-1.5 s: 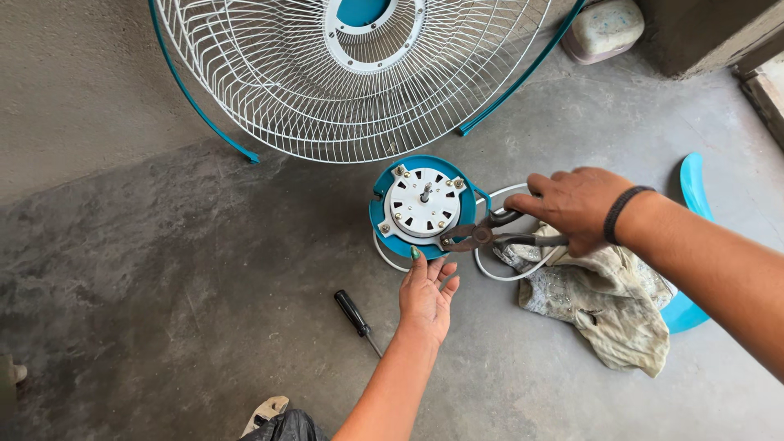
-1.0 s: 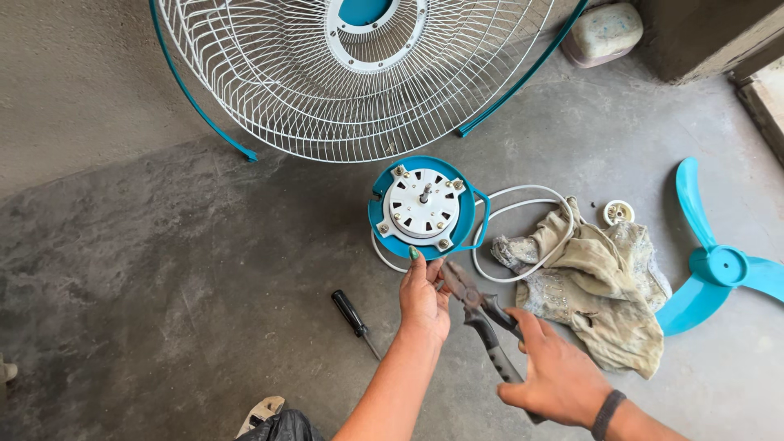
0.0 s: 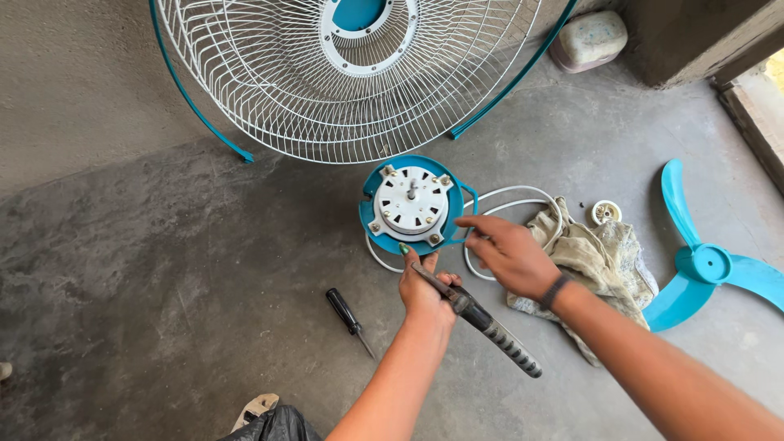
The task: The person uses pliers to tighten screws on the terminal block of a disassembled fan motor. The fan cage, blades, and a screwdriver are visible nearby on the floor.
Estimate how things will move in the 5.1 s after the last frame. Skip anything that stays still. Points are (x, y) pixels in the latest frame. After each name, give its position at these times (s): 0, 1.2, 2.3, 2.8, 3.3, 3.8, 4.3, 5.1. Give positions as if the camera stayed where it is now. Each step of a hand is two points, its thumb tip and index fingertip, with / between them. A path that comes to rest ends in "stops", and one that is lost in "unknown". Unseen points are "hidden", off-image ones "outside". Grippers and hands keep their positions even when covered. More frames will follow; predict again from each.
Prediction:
metal pliers with dark handles: (473, 314) (473, 310) (477, 306) (476, 311) (468, 312) (478, 286) (472, 278) (488, 258)
left hand: (405, 249)/(426, 245) (407, 248)/(428, 244) (410, 248)/(426, 244) (409, 243)/(434, 242) (408, 238)/(433, 236) (408, 241)/(431, 237) (471, 274)/(477, 271) (491, 256)/(496, 248)
right hand: (474, 242)/(459, 224) (429, 242)/(453, 236) (450, 240)/(448, 232) (455, 233)/(441, 228) (448, 236)/(450, 226) (487, 312)/(495, 291) (494, 288)/(486, 282) (503, 253)/(506, 240)

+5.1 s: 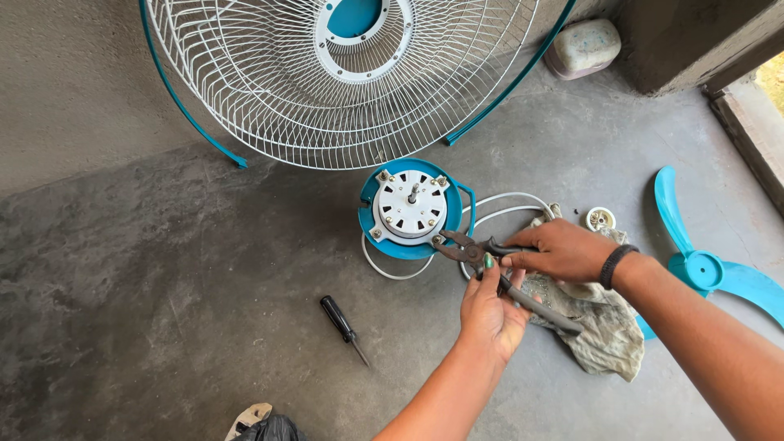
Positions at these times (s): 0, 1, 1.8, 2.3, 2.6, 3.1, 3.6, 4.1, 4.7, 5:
metal pliers with dark handles: (488, 265) (482, 264) (462, 282) (488, 250) (485, 241) (485, 226) (485, 242) (480, 262) (484, 233) (473, 266)
left hand: (490, 263)/(495, 255) (475, 260)/(478, 254) (412, 249)/(433, 240) stops
right hand: (502, 260)/(505, 247) (526, 323)/(506, 239) (467, 361)/(494, 277) (557, 293)/(503, 217) (564, 271)/(494, 203) (564, 237)/(484, 190) (546, 280)/(506, 216) (516, 335)/(504, 239) (560, 257)/(495, 201) (503, 337)/(507, 255)

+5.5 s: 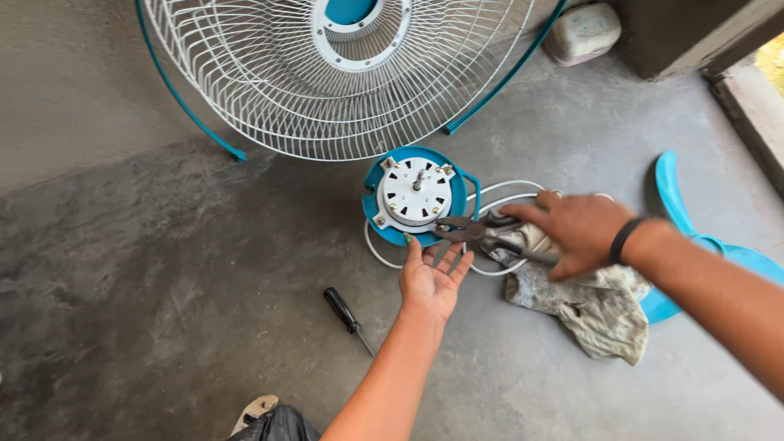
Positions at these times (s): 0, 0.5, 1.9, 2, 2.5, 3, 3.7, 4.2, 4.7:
metal pliers with dark handles: (489, 234) (484, 220) (484, 221) (485, 231) (471, 269) (487, 218) (488, 227) (478, 269) (576, 245)
left hand: (409, 239)/(435, 234) (408, 236)/(430, 234) (406, 236)/(429, 233) (406, 235)/(429, 232) (405, 239)/(429, 235) (406, 238)/(429, 235) (407, 238)/(426, 234) (407, 241)/(427, 236) (439, 239)/(433, 234)
right hand: (558, 280)/(499, 205) (562, 237)/(490, 193) (558, 239)/(498, 193) (550, 257)/(500, 201) (494, 345)/(507, 266) (571, 226)/(494, 188) (556, 246)/(512, 201) (499, 336)/(517, 275) (564, 289)/(549, 255)

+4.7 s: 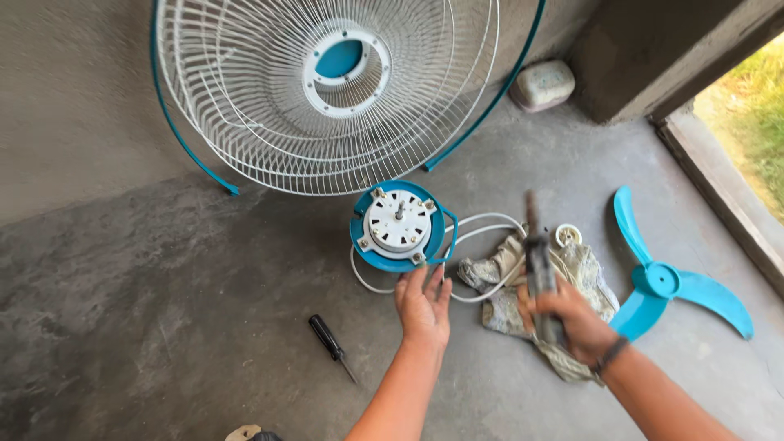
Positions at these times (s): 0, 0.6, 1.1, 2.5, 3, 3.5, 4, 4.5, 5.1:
metal pliers with dark handles: (539, 267) (459, 213) (444, 289) (451, 310) (453, 295) (456, 289) (453, 287) (451, 289) (451, 295)
white fan motor in teal housing: (398, 225) (393, 230) (413, 241) (406, 233) stops
left hand: (419, 266)/(414, 262) (341, 221)/(360, 227) (424, 167)/(416, 182) (455, 315)/(469, 326) (464, 302)/(476, 299) (465, 293)/(478, 293) (463, 290)/(474, 285) (380, 278)/(397, 276) (382, 276)/(397, 273)
right hand: (530, 307)/(518, 277) (447, 229)/(443, 229) (424, 312)/(418, 291) (471, 309)/(479, 297) (475, 292)/(475, 280) (473, 287)/(471, 272) (506, 329)/(472, 261) (501, 336)/(471, 267) (482, 366)/(472, 278)

